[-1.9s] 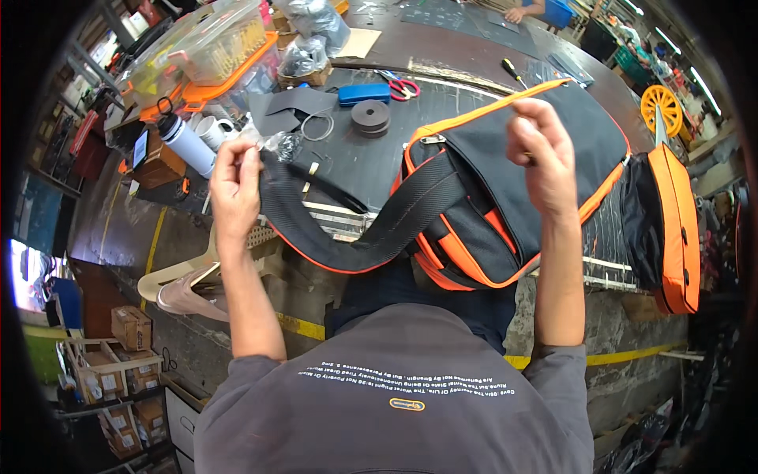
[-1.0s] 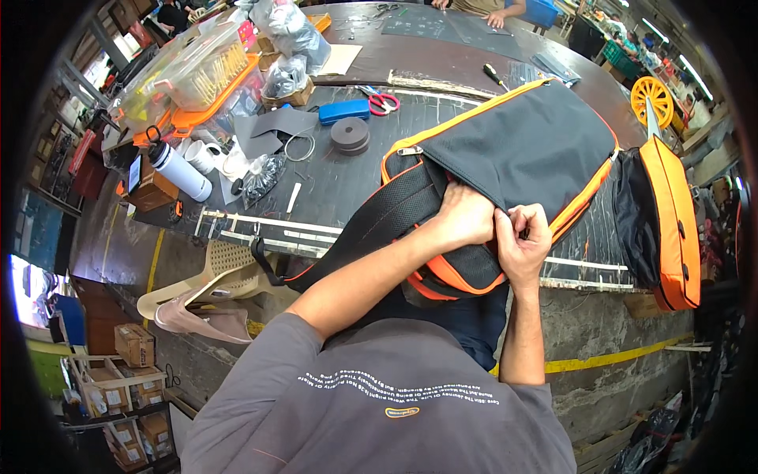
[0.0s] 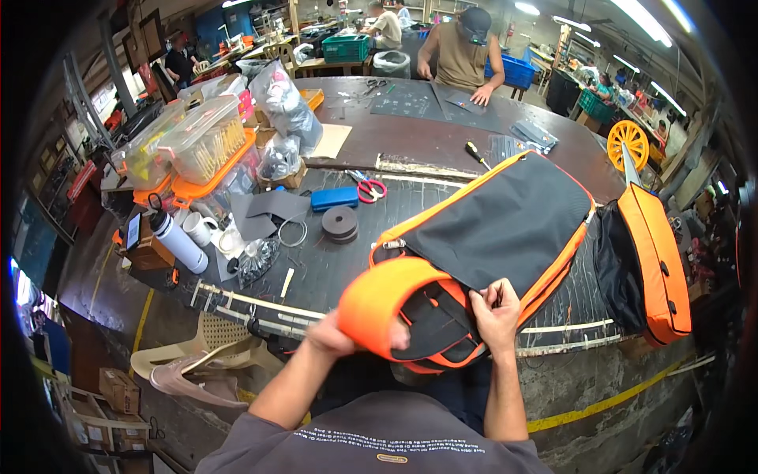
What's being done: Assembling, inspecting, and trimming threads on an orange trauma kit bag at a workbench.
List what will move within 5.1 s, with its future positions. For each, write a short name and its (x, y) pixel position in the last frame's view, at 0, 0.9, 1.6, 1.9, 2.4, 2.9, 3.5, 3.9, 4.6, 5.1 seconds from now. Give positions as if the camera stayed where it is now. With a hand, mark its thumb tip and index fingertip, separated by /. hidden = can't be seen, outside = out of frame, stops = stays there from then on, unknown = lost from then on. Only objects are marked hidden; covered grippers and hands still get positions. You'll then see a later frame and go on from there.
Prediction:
orange and black trauma kit backpack: (488, 243) (482, 263) (490, 264) (492, 260) (496, 264) (501, 256) (491, 260) (487, 269) (479, 279) (474, 283)
small metal thread snips: (494, 301) hidden (429, 279) (460, 269) (462, 267) (468, 277) (423, 289) (429, 278) (399, 265) (377, 281)
left hand: (337, 319)/(404, 303) (234, 217)/(221, 188) (355, 214)/(335, 173) (382, 217)/(367, 180) (391, 265)/(402, 189) (405, 254)/(380, 191) (381, 291)/(390, 250) (375, 276)/(380, 278) (343, 258)/(350, 253) (330, 253)/(344, 248)
right hand: (474, 290)/(491, 299) (455, 295)/(474, 299) (383, 287)/(388, 273) (412, 270)/(418, 262) (412, 268)/(420, 256) (416, 276)/(444, 247) (397, 282)/(412, 282) (398, 271)/(414, 272) (392, 278)/(398, 256) (374, 286)/(380, 278)

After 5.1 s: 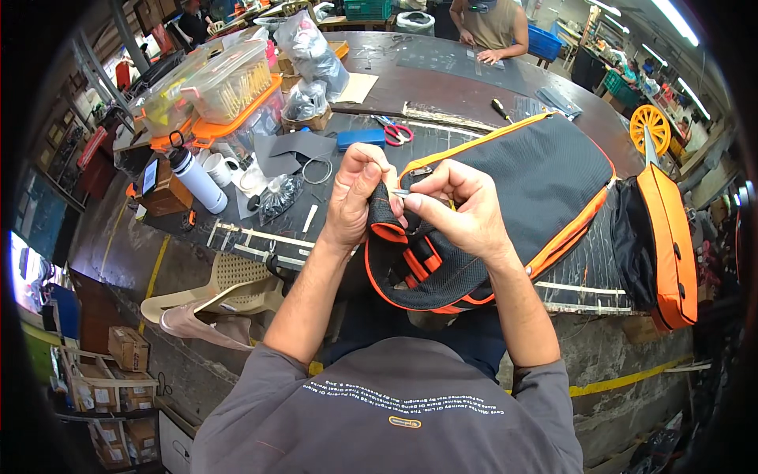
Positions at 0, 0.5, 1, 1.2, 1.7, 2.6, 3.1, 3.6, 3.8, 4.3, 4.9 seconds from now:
small metal thread snips: (415, 196) (404, 201) (403, 205) (405, 207) (409, 212) (407, 216) (413, 215) (405, 232) (451, 223) (460, 211) (471, 198)
left hand: (369, 164)/(383, 163) (371, 168)/(383, 170) (376, 177)/(389, 179) (378, 178)/(392, 180) (378, 178)/(393, 181) (385, 179)/(397, 182) (385, 177)/(396, 181) (385, 175)/(393, 180) (397, 172)/(396, 171) (418, 188)/(412, 181) (382, 172)/(376, 169)
right hand: (412, 199)/(418, 193) (402, 205)/(408, 198) (403, 210)/(409, 205) (405, 212)/(411, 208) (408, 217)/(416, 209) (406, 220)/(414, 214) (408, 221)/(417, 214) (404, 237)/(413, 219) (413, 228)/(422, 211) (434, 197)/(432, 200) (424, 204)/(455, 204)

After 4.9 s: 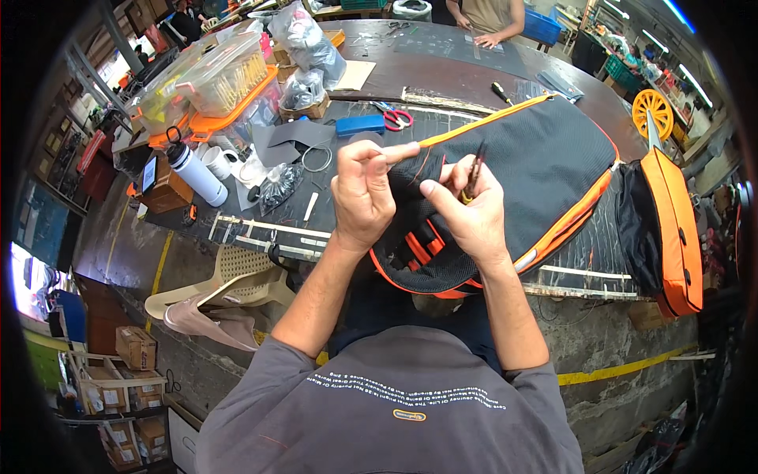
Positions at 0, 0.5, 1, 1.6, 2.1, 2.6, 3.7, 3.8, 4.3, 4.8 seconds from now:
orange and black trauma kit backpack: (512, 187) (505, 181) (501, 180) (523, 185) (522, 185) (505, 192) (506, 184) (510, 182) (494, 188) (521, 188)
small metal thread snips: (473, 178) (465, 168) (448, 158) (446, 154) (436, 155) (521, 163) (533, 257) (550, 261) (560, 267) hidden
left hand: (380, 153)/(374, 150) (392, 170)/(394, 159) (392, 156)/(387, 150) (397, 160)/(397, 161) (404, 165)/(405, 160) (270, 154)/(260, 157) (365, 263)/(359, 237) (351, 261)/(351, 238) (244, 230)/(260, 242) (522, 51)/(521, 54)
right hand: (425, 185)/(456, 184) (417, 186)/(454, 179) (430, 166)/(434, 164) (435, 155)/(445, 144) (431, 159)/(442, 151) (507, 169)/(517, 162) (511, 247)/(533, 261) (529, 245)/(545, 261) (553, 252)/(553, 265) (550, 255)/(547, 269)

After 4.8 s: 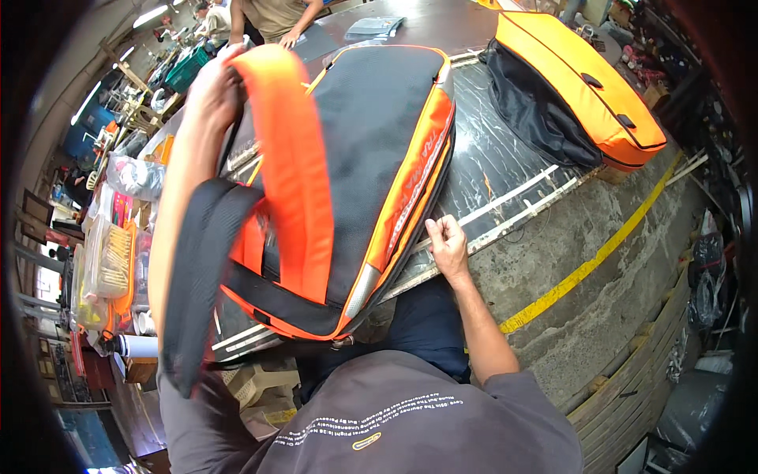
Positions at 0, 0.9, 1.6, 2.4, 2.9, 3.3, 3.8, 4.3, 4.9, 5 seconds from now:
orange and black trauma kit backpack: (349, 190) (355, 189) (331, 221) (330, 223) (330, 223) (330, 225) (326, 226) (327, 225) (321, 232) (321, 232)
small metal thread snips: hidden hidden hidden (466, 159) (430, 199) (434, 191) (419, 197) (414, 197) (421, 194) (457, 180)
left hand: (244, 72)/(253, 71) (277, 307)/(253, 293) (222, 324)/(200, 294) (381, 181)/(385, 174) (382, 181)/(381, 177) (372, 180)/(374, 177) (387, 182)/(384, 177) (384, 184)/(383, 178) (371, 182)/(368, 178) (323, 208)/(320, 207)
right hand: (438, 222)/(446, 237) (401, 375)/(399, 327) (439, 77)/(462, 77) (462, 162)/(468, 151) (421, 198)/(430, 187) (425, 192)/(433, 181) (413, 197)/(422, 186) (405, 196)/(412, 187) (412, 185)/(419, 176) (445, 179)/(456, 171)

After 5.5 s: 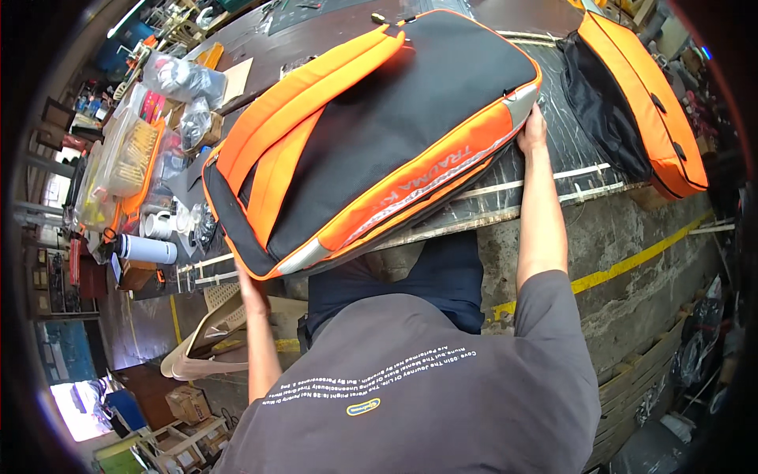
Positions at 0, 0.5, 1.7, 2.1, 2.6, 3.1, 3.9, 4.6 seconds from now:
orange and black trauma kit backpack: (373, 148) (340, 147) (319, 117) (343, 93) (320, 102) (316, 105) (296, 110) (282, 112)
small metal thread snips: hidden hidden (527, 138) (486, 140) (402, 150) (277, 180) (232, 185) (248, 179)
left hand: (232, 262)/(235, 243) (145, 252)/(165, 226) (162, 163)/(165, 148) (152, 134)/(155, 130) (229, 189)/(217, 184) (219, 192)/(224, 192) (224, 195)/(227, 192) (208, 198)/(219, 194)
right hand: (535, 95)/(519, 90) (609, 76)/(587, 74) (542, 116)/(532, 115) (551, 143)/(544, 136) (512, 144)/(513, 133) (274, 181)/(268, 164) (241, 186)/(237, 179) (253, 187)/(242, 169)

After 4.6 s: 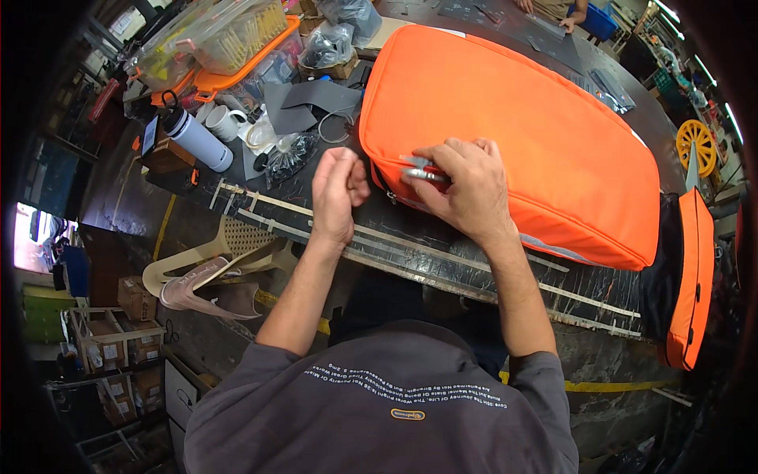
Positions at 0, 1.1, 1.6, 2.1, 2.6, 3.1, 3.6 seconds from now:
orange and black trauma kit backpack: (512, 145) (514, 145) (517, 158) (527, 165) (528, 164) (534, 158) (521, 169)
small metal thread snips: (424, 173) (411, 161) (430, 167) (464, 200) hidden hidden hidden
left hand: (347, 151)/(360, 155) (398, 162)/(404, 164) (405, 171)/(410, 173) (397, 168)/(395, 161) (387, 132)/(389, 132) (373, 136)/(388, 127) (300, 101)/(351, 81)
right hand: (422, 183)/(428, 159) (412, 166)/(424, 165) (421, 170)/(433, 167) (450, 197)/(458, 193) (530, 205)/(518, 201) (636, 248)/(629, 238) (678, 272)/(668, 267)

